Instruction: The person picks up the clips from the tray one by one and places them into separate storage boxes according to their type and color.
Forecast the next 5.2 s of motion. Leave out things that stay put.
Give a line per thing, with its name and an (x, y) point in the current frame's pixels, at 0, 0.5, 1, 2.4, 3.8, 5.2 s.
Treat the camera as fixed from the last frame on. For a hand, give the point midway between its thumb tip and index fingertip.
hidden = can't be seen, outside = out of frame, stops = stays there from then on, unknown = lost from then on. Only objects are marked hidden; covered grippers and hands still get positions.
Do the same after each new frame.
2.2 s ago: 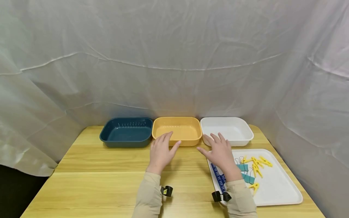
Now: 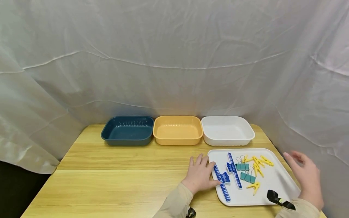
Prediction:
white plastic tray: (255, 176) (255, 176) (255, 177) (240, 176) (204, 175) (206, 175)
left hand: (219, 172) (218, 172) (218, 173) (203, 172) (170, 171) (170, 170)
right hand: (290, 153) (284, 155) (273, 157) (255, 166) (227, 175) (233, 174)

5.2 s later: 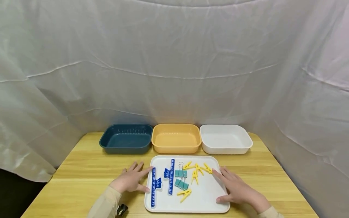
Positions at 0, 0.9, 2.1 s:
left hand: (152, 178) (149, 164) (121, 131)
right hand: (215, 184) (215, 181) (195, 172)

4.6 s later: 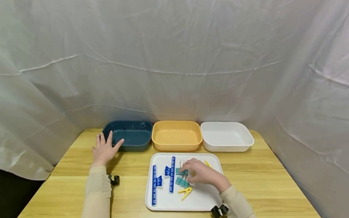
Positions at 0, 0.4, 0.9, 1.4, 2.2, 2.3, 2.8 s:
teal binder clip: (183, 182) (183, 182) (184, 182) (185, 182) (183, 179) (182, 177) (179, 170)
right hand: (184, 177) (185, 181) (185, 182) (187, 181) (184, 178) (183, 176) (180, 171)

